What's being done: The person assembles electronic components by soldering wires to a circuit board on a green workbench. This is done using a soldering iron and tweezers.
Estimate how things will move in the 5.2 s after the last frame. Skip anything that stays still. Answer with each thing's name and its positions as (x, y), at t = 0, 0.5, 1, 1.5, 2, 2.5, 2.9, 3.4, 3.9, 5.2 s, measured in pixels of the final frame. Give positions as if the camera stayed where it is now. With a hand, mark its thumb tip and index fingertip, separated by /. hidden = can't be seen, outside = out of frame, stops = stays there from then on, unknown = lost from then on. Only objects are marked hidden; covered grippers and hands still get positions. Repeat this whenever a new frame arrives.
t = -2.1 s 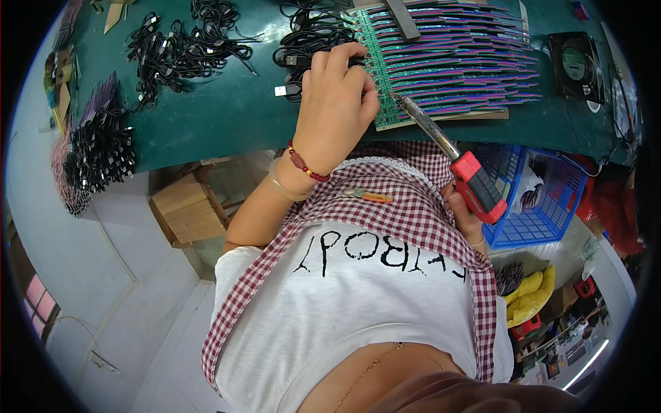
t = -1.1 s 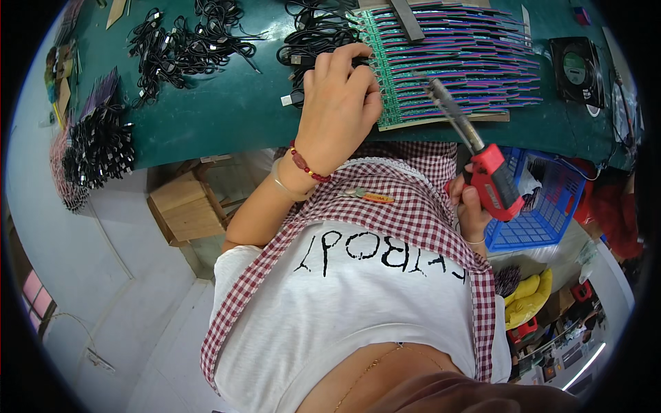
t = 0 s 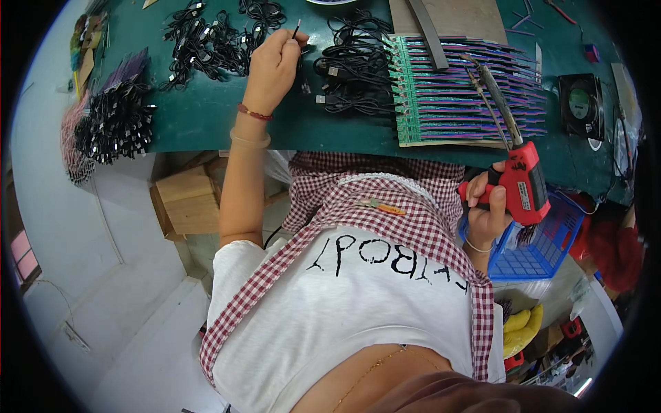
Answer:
red soldering gun: (522, 170) (521, 168) (498, 115) (485, 108) (507, 119) (495, 129) (496, 137) (490, 121) (492, 132) (479, 204)
black coiled USB cable: (303, 60) (254, 65) (374, 112) (401, 136) (404, 149) (420, 148) (423, 150) (418, 154) (401, 128) hidden
left hand: (290, 42)/(295, 43) (245, 29)/(256, 43) (393, 108)/(387, 111) (417, 140)/(414, 135) (415, 152)/(410, 147) (427, 153)/(419, 155) (432, 155)/(428, 155) (423, 148)/(425, 144) (403, 125)/(404, 121) (399, 116)/(396, 112)
right hand: (501, 188)/(499, 161) (503, 186)/(497, 160) (460, 141)/(474, 113) (443, 143)/(451, 123) (464, 154)/(465, 140) (445, 156)/(461, 129) (446, 158)/(454, 139) (444, 149)/(461, 123) (452, 152)/(456, 138) (454, 219)/(460, 213)

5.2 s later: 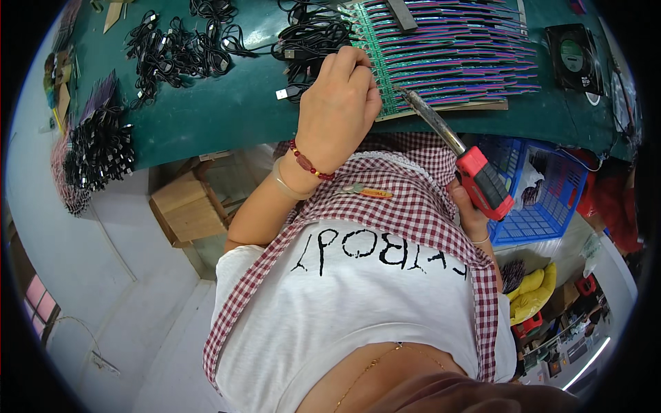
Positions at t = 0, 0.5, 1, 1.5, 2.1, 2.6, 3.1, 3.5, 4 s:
red soldering gun: (474, 171) (465, 173) (478, 173) (510, 163) (517, 150) (476, 82) (461, 82) (471, 85) (473, 80)
black coiled USB cable: hidden hidden hidden (200, 51) (246, 38) (373, 119) (376, 139) stops
left hand: (370, 89)/(366, 85) (371, 89)/(366, 87) (370, 90)/(367, 86) (214, 49)/(198, 44) (261, 40)/(252, 27) (391, 123)/(387, 107) (399, 138)/(393, 134) (408, 147)/(396, 132) (409, 148)/(404, 144)
right hand: (449, 190)/(454, 183) (441, 192)/(447, 184) (449, 192)/(451, 185) (485, 174)/(485, 149) (492, 164)/(492, 137) (426, 116)/(440, 82) (420, 129)/(421, 113) (427, 133)/(432, 118) (424, 130)/(428, 114)

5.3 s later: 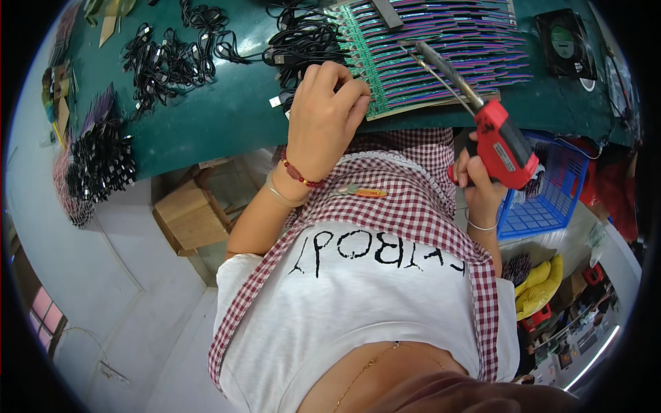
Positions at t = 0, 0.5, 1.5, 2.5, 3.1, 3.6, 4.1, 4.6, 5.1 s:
red soldering gun: (496, 132) (469, 167) (460, 173) (465, 177) (465, 180) (473, 178) (470, 174) (478, 177) (609, 204)
right hand: (470, 159)/(473, 130) (449, 186)/(453, 179) (441, 191)/(449, 180) (443, 194)/(450, 185) (439, 196)/(449, 188) (447, 196)/(452, 187) (445, 192)/(450, 183) (451, 194)/(457, 184) (595, 204)/(600, 176)

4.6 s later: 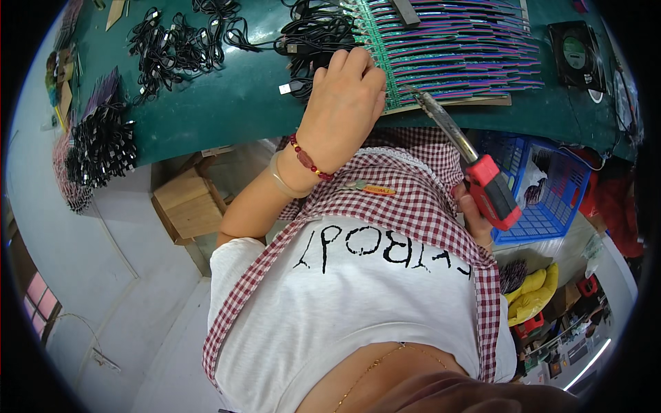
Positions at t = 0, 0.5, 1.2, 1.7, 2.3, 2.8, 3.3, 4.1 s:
red soldering gun: (484, 180) (610, 217) (617, 173) (607, 195) (494, 85) (509, 77) (470, 81) (467, 81)
black coiled USB cable: (240, 36) (240, 36) (240, 36) (244, 44) (370, 116) (380, 132) (386, 127) (387, 126)
left hand: (375, 92)/(378, 86) (371, 94)/(372, 90) (376, 90)/(376, 81) (248, 50)/(247, 39) (392, 105)/(383, 104) (398, 123)/(389, 119) (400, 125)/(395, 117) (393, 119)/(386, 118)
right hand: (457, 195)/(462, 186) (597, 215)/(603, 188) (608, 157)/(606, 150) (598, 183)/(600, 167) (447, 115)/(461, 80) (449, 104)/(466, 85) (423, 118)/(426, 105) (419, 120)/(424, 105)

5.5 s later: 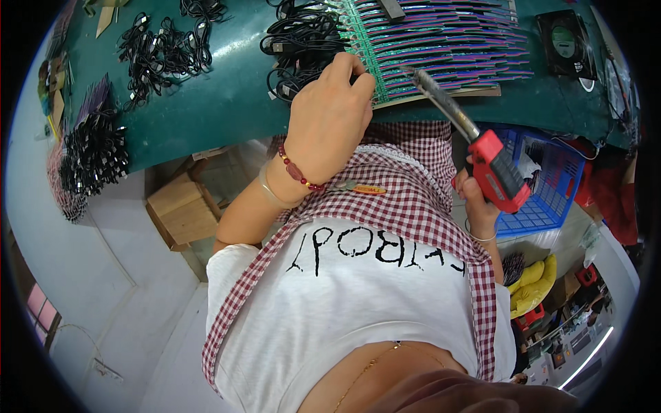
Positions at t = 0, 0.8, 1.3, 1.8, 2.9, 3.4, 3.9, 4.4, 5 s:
red soldering gun: (491, 160) (470, 178) (461, 177) (470, 180) (463, 179) (500, 173) (545, 130) (473, 5) (464, 5)
black coiled USB cable: (283, 87) (283, 82) (282, 83) hidden hidden hidden (283, 85) (310, 102) hidden
right hand: (462, 178)/(472, 155) (443, 194)/(451, 185) (440, 194)/(448, 184) (445, 194)/(453, 183) (439, 197)/(448, 187) (473, 187)/(476, 160) (529, 148)/(518, 115) (460, 26)/(443, 2) (448, 24)/(433, 5)

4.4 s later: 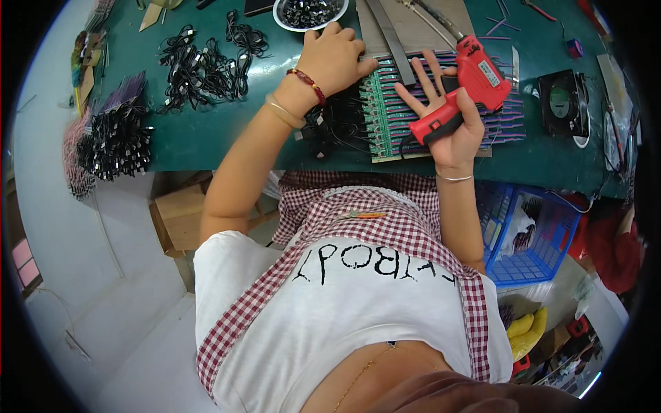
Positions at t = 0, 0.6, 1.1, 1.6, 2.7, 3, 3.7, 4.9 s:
red soldering gun: (475, 72) (468, 71) (472, 71) (489, 71) (515, 85) (512, 81) (504, 78) (538, 108)
green circuit board strip with purple wires: (426, 105) (428, 101) (430, 99) (348, 82) (115, 99) stops
left hand: (372, 62)/(355, 53) (380, 73)/(355, 74) (379, 67)/(357, 64) (263, 49)/(268, 54) (112, 81)/(108, 78) (393, 78)/(359, 61) (409, 80)/(384, 61) (340, 7)/(335, 1)
right hand: (462, 90)/(451, 69) (453, 88)/(443, 71) (456, 83)/(446, 67) (481, 82)/(468, 65) (506, 99)/(494, 82) (500, 92)/(488, 74) (492, 91)/(482, 76) (524, 130)/(514, 105)

